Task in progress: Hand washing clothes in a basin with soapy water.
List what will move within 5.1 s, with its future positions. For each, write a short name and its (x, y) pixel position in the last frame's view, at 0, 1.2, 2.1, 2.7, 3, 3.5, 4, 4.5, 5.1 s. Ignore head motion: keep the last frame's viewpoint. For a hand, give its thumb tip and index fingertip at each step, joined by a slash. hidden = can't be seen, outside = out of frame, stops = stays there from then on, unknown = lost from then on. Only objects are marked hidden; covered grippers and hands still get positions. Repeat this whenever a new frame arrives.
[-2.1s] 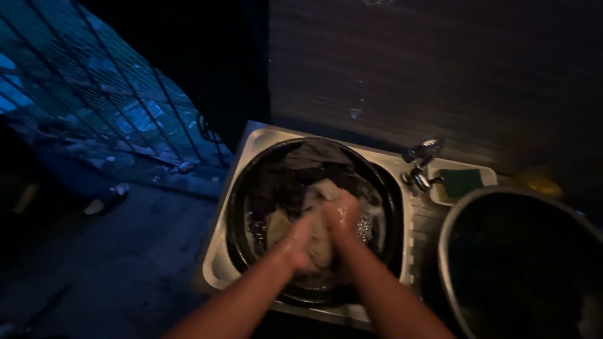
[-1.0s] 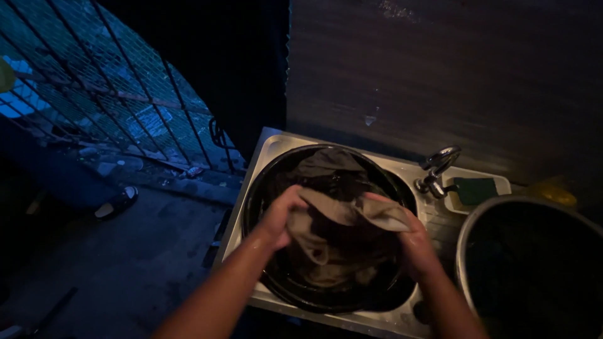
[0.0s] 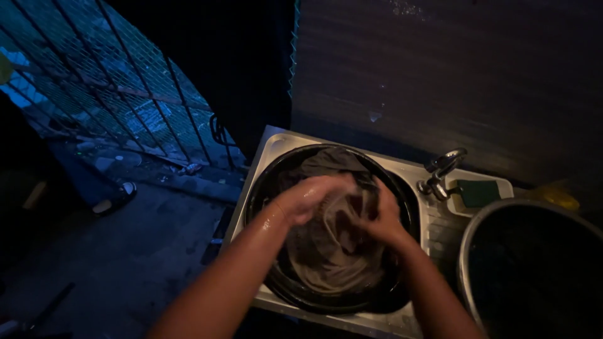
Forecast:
beige garment with white lining: (334, 237) (323, 221) (341, 236) (333, 220) (335, 239) (329, 240) (337, 216) (328, 234) (331, 221)
left hand: (348, 195)/(357, 192) (324, 190)/(337, 195) (323, 194)/(316, 219) (329, 189)/(338, 194) (291, 226)/(293, 220) (300, 220)/(303, 216) (334, 197)/(347, 207) (312, 176)/(316, 192) (315, 194)/(333, 201)
right hand: (354, 216)/(369, 184) (327, 195)/(333, 187) (387, 186)/(381, 191) (327, 192)/(338, 198) (371, 198)/(388, 195) (352, 218)/(350, 215) (322, 202)/(331, 207) (334, 227)/(335, 214) (321, 201)/(328, 195)

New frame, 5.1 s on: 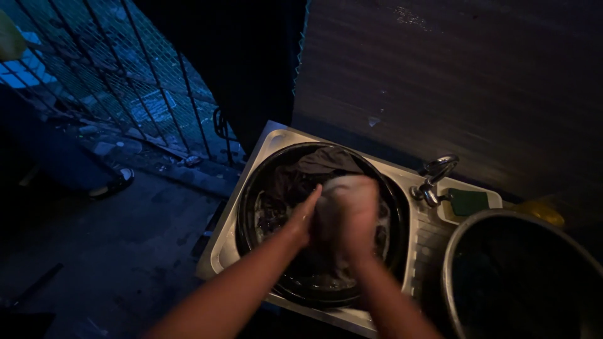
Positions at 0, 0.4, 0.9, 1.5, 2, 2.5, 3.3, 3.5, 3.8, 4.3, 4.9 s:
beige garment with white lining: (332, 221) (335, 221) (330, 241) (331, 217) (334, 226) (359, 217) (347, 216) (337, 220) (346, 221) (333, 233) (357, 209)
left hand: (317, 195)/(333, 203) (338, 199)/(349, 203) (294, 241)/(288, 237) (329, 179)/(350, 192) (327, 178)/(340, 192) (337, 225)/(338, 230) (321, 210)/(321, 202) (326, 215)/(338, 207) (315, 201)/(331, 204) (326, 170)/(326, 185) (329, 171)/(344, 180)
right hand: (324, 200)/(331, 196) (325, 197)/(329, 203) (368, 232)/(366, 216) (332, 194)/(345, 187) (354, 204)/(376, 186) (393, 178)/(389, 180) (392, 189)/(382, 193) (308, 219)/(320, 227) (317, 195)/(325, 205) (329, 221)/(327, 207) (376, 170)/(372, 186)

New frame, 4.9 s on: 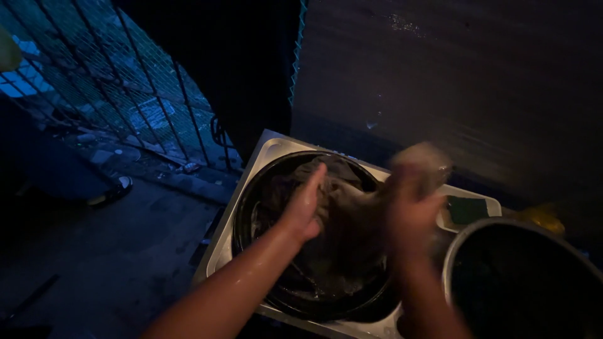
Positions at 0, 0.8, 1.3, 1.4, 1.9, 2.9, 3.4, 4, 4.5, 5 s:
beige garment with white lining: (356, 217) (328, 224) (329, 234) (324, 237) (337, 221) (331, 207) (332, 229) (322, 215) (348, 217) (336, 237)
left hand: (329, 178)/(344, 187) (311, 220)/(303, 207) (293, 243)/(289, 240) (291, 228)/(288, 233) (317, 208)/(337, 212) (316, 157)/(331, 159) (322, 209)/(322, 217) (330, 179)/(335, 172) (320, 189)/(327, 206) (329, 204)/(335, 212)
right hand: (374, 178)/(370, 194) (322, 243)/(328, 226) (335, 246)/(330, 237) (346, 233)/(342, 227) (321, 203)/(326, 207) (411, 192)/(396, 200) (324, 191)/(328, 202) (329, 195)/(329, 193) (394, 176)/(384, 170) (334, 195)/(334, 199)

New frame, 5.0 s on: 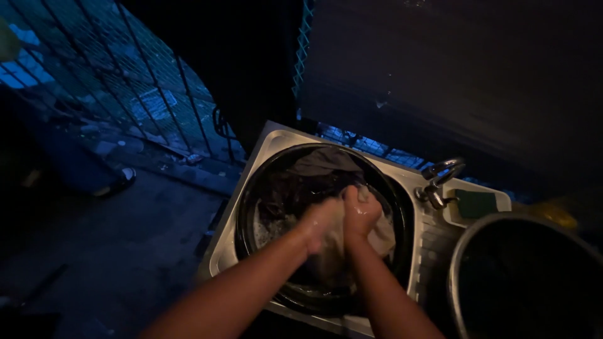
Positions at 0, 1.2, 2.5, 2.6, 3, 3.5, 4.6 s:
beige garment with white lining: (341, 234) (332, 228) (322, 228) (319, 224) (326, 239) (324, 231) (334, 207)
left hand: (333, 199)/(340, 207) (341, 189)/(345, 195) (323, 185)/(321, 188) (316, 218)/(310, 211) (301, 254)/(306, 233) (301, 199)/(312, 207) (336, 142)/(353, 162)
right hand: (338, 192)/(339, 196) (350, 212)/(352, 198) (346, 201)/(355, 187) (329, 228)/(334, 208) (336, 251)/(330, 226) (368, 205)/(359, 197) (339, 232)/(346, 213)

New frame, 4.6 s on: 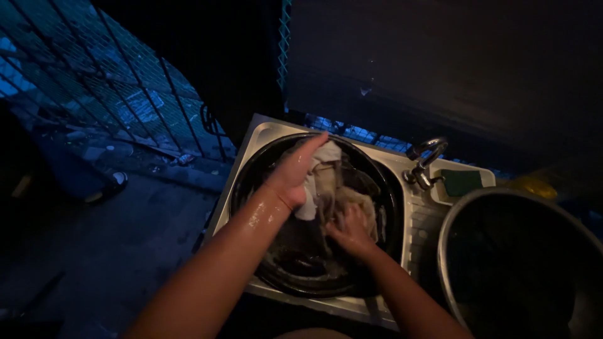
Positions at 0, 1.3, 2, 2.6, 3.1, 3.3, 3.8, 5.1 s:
beige garment with white lining: (328, 196) (308, 197) (328, 200) (325, 223) (332, 211) (317, 196) (324, 230) (318, 215)
left hand: (325, 129)/(341, 148) (279, 155)/(286, 164) (315, 176)/(325, 179) (327, 178)/(347, 178) (320, 160)/(334, 166) (291, 129)/(314, 138) (313, 203)/(330, 208) (321, 192)/(335, 199)
right hand: (335, 221)/(341, 202) (330, 212)/(344, 201) (374, 222)/(371, 210) (325, 180)/(328, 189) (339, 214)/(338, 202) (350, 226)/(348, 221) (311, 181)/(315, 188) (322, 203)/(324, 193)

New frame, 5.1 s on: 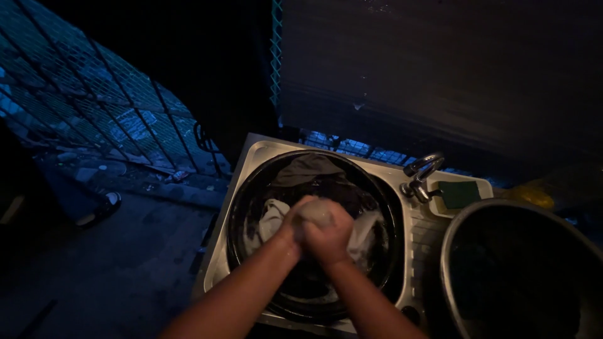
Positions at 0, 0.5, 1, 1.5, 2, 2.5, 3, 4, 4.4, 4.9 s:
beige garment with white lining: (316, 224) (319, 223) (348, 208) (323, 227) (318, 216) (326, 230) (337, 211) (328, 243) (312, 247) (321, 237)
left hand: (317, 201)/(332, 207) (321, 182)/(329, 190) (328, 196)/(322, 207) (320, 197)/(332, 203) (304, 179)/(321, 187) (311, 216)/(311, 219) (345, 209)/(344, 207) (323, 211)/(328, 226) (332, 224)/(338, 230) (331, 194)/(338, 209)
right hand: (319, 212)/(321, 203) (344, 217)/(343, 217) (404, 169)/(391, 166) (327, 204)/(334, 210) (350, 214)/(355, 202) (379, 174)/(356, 182) (328, 179)/(336, 188) (378, 184)/(361, 190) (321, 211)/(328, 217) (343, 229)/(340, 218)

